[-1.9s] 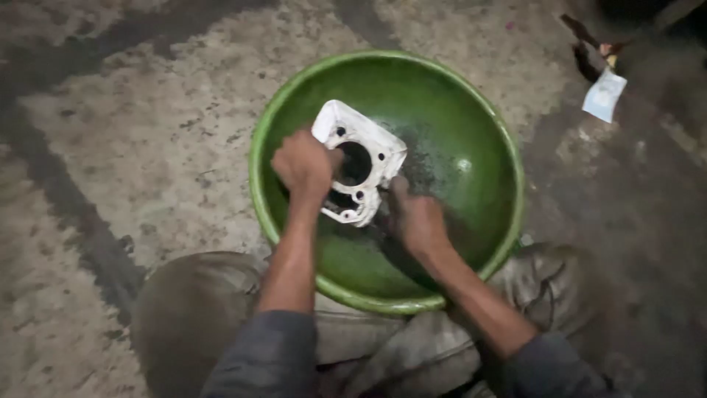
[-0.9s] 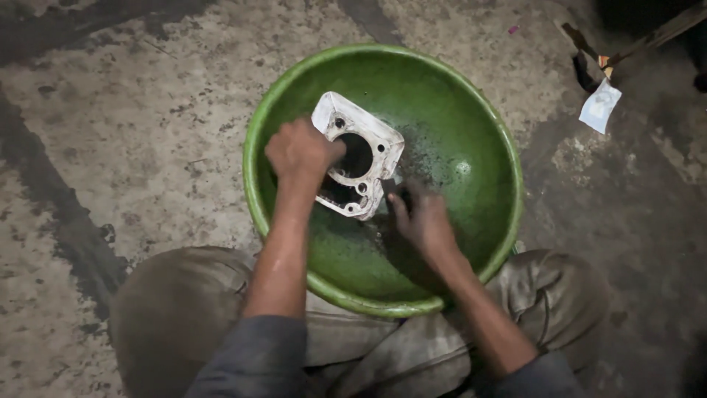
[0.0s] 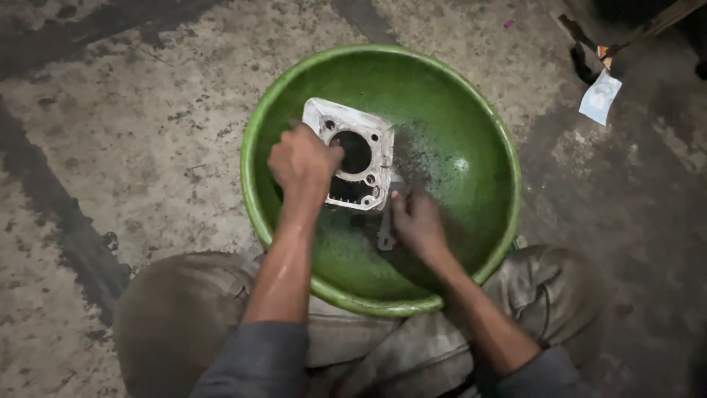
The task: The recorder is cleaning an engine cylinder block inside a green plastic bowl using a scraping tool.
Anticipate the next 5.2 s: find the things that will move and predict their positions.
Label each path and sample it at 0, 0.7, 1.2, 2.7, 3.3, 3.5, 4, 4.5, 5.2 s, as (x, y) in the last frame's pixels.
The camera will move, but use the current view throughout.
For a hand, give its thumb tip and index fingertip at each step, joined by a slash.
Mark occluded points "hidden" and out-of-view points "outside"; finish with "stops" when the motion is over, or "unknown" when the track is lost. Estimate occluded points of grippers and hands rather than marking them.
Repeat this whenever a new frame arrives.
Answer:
silver engine cylinder block: (349, 154) (349, 156) (353, 157) (346, 157) (346, 159) (345, 161) (347, 159) (356, 166) (358, 175)
dark flat scraping tool: (389, 217) (381, 228) (387, 224) (385, 225) (383, 243) (402, 219) (403, 209) (393, 214) (391, 212)
left hand: (336, 148)/(304, 140) (335, 148)/(299, 135) (338, 155)/(307, 139) (325, 152)/(299, 140) (327, 155)/(297, 142) (327, 156)/(296, 145) (326, 158)/(297, 143) (344, 160)/(316, 132) (342, 168)/(325, 130)
right hand: (394, 195)/(403, 200) (387, 200)/(388, 205) (401, 193)/(402, 203) (394, 202)/(401, 205) (384, 221)/(391, 219) (410, 196)/(420, 191) (406, 213)/(404, 194) (395, 221)/(394, 209) (388, 222)/(401, 207)

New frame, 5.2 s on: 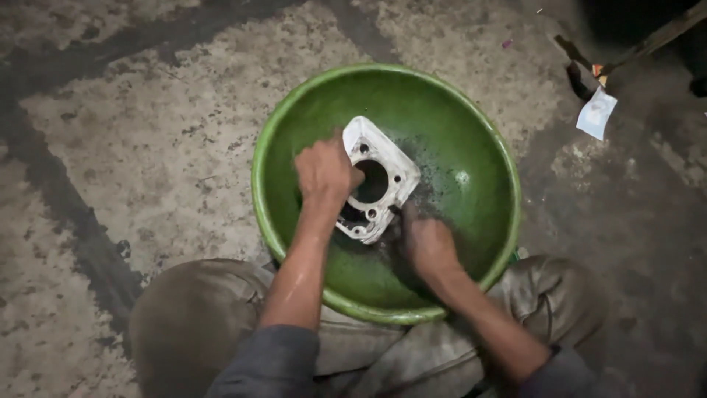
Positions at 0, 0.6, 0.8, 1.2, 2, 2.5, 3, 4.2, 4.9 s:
dark flat scraping tool: (400, 218) (398, 218) (404, 210) (419, 204) (421, 205) (412, 193) (398, 207) (401, 220) (404, 212)
left hand: (352, 174)/(337, 138) (355, 172)/(338, 145) (355, 175)/(337, 153) (350, 170)/(327, 150) (342, 165)/(328, 154) (344, 165)/(328, 156) (346, 169)/(327, 154) (353, 170)/(326, 149) (348, 167)/(314, 148)
right hand: (397, 227)/(409, 213) (414, 237)/(412, 235) (412, 223)/(406, 199) (413, 206)/(421, 200) (432, 217)/(432, 188) (425, 215)/(419, 189) (419, 228)/(412, 213) (409, 233)/(408, 218) (405, 222)/(410, 215)

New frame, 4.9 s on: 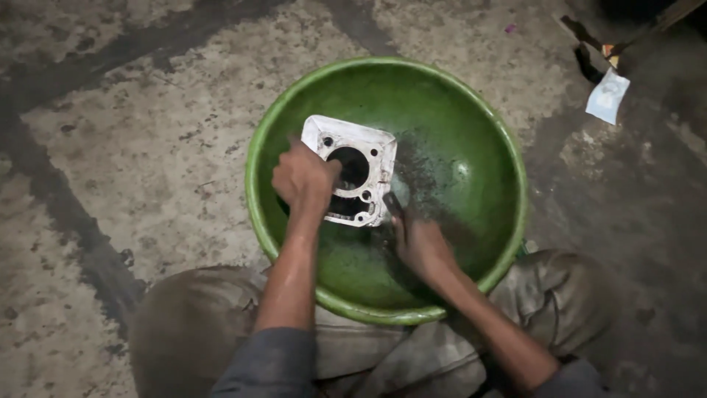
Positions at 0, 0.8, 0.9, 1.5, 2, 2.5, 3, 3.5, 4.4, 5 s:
silver engine cylinder block: (347, 170) (345, 164) (344, 163) (349, 161) (350, 161) (364, 182) (363, 177) (366, 181) (364, 175) (367, 181)
dark flat scraping tool: (394, 210) (396, 214) (398, 213) (416, 217) (412, 225) (406, 214) (395, 229) (409, 225) (401, 224) (409, 217)
left hand: (334, 167)/(299, 148) (334, 164)/(291, 149) (330, 163)/(284, 147) (332, 163)/(292, 150) (337, 165)/(301, 149) (345, 178)/(329, 136) (345, 169)/(324, 129) (352, 179)/(329, 136) (346, 172)/(321, 138) (351, 176)/(326, 138)
right hand: (396, 221)/(401, 213) (398, 227)/(406, 218) (396, 225)/(405, 226) (420, 206)/(427, 214) (410, 229)/(421, 227) (416, 225)/(408, 200) (401, 241)/(406, 228) (431, 247)/(414, 213) (424, 239)/(407, 208) (413, 234)/(410, 209)

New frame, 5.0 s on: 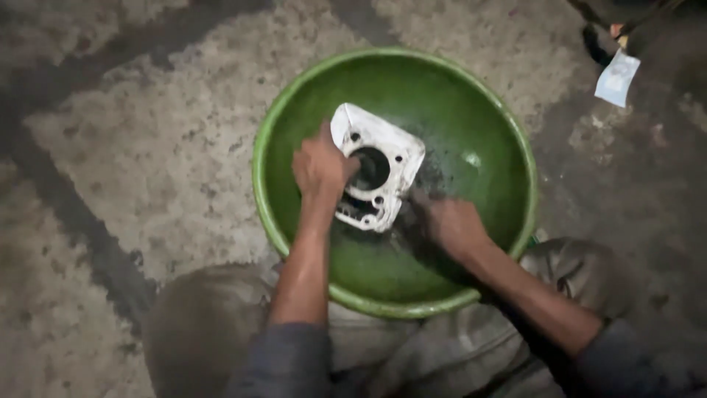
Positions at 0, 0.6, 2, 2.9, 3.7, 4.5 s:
silver engine cylinder block: (370, 168) (370, 168) (365, 165) (360, 164) (353, 158) (353, 153)
dark flat scraping tool: (412, 203) (410, 200) (416, 191) (401, 219) (419, 188) (405, 206)
left hand: (354, 163)/(329, 126) (353, 162)/(331, 132) (354, 160)/(323, 135) (352, 158)/(316, 134) (335, 155)/(308, 140) (343, 147)/(316, 135)
right hand: (416, 220)/(413, 195) (412, 209)/(409, 192) (417, 211)/(420, 188) (397, 223)/(396, 211) (414, 195)/(416, 179) (404, 186)/(409, 185)

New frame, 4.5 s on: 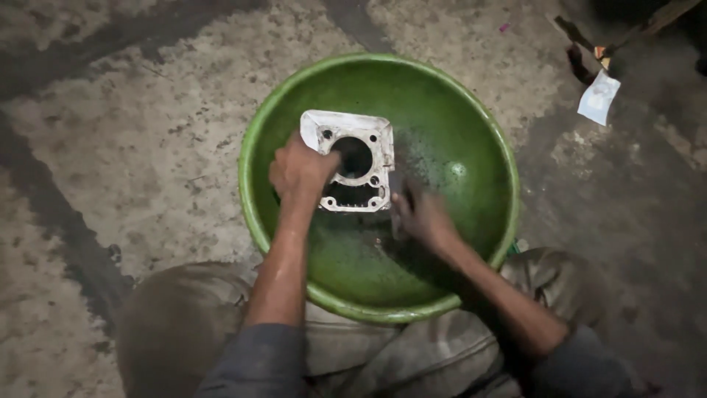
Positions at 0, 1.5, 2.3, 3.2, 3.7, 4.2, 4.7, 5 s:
silver engine cylinder block: (348, 161) (357, 160) (356, 162) (359, 164) (363, 156) (363, 163) (356, 140) (354, 139)
dark flat scraping tool: (398, 216) (399, 215) (398, 219) (412, 206) (414, 207) (417, 197) (406, 182) (410, 181)
left hand: (339, 155)/(311, 143) (344, 159)/(302, 135) (342, 164)/(306, 141) (347, 165)/(310, 142) (353, 156)/(316, 140) (352, 167)/(303, 130) (386, 145)/(375, 103) (393, 147)/(382, 113)
right hand: (397, 196)/(402, 195) (408, 189)/(417, 196) (409, 190)/(401, 206) (415, 184)/(415, 188) (419, 187)/(423, 187) (421, 174)/(424, 179) (409, 182)/(415, 178) (415, 166)/(418, 170)

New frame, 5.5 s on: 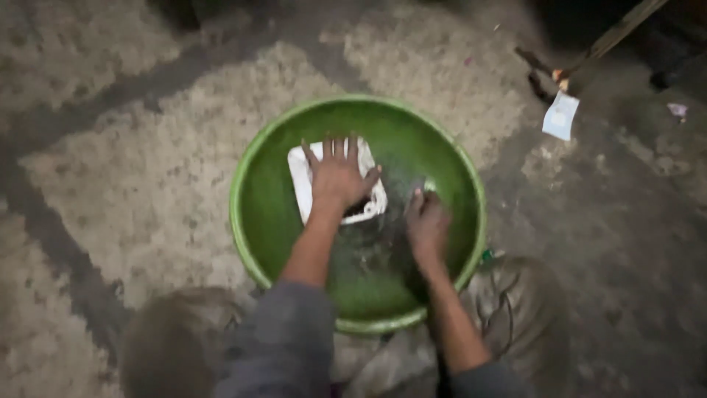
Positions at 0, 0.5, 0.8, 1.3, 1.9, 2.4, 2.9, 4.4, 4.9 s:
silver engine cylinder block: (337, 181) (347, 193) (345, 194) (344, 195) (344, 192) (344, 192) (341, 192) (343, 198) (342, 199)
dark flat scraping tool: (410, 210) (393, 229) (392, 219) (389, 245) (383, 235) (391, 237) (391, 230) stops
left hand: (378, 171)/(350, 133) (390, 186)/(368, 145) (389, 177)/(365, 145) (391, 188)/(358, 146) (391, 183)/(360, 148) (390, 184)/(359, 147) (387, 183)/(358, 147) (374, 168)/(369, 158) (375, 170)/(371, 162)
right hand: (416, 192)/(418, 200) (390, 221)/(401, 221) (393, 209)/(398, 213) (390, 233)/(397, 234) (389, 220)/(397, 216) (393, 224)/(399, 229) (393, 217)/(399, 215) (387, 208)/(395, 210) (398, 210)/(403, 216)

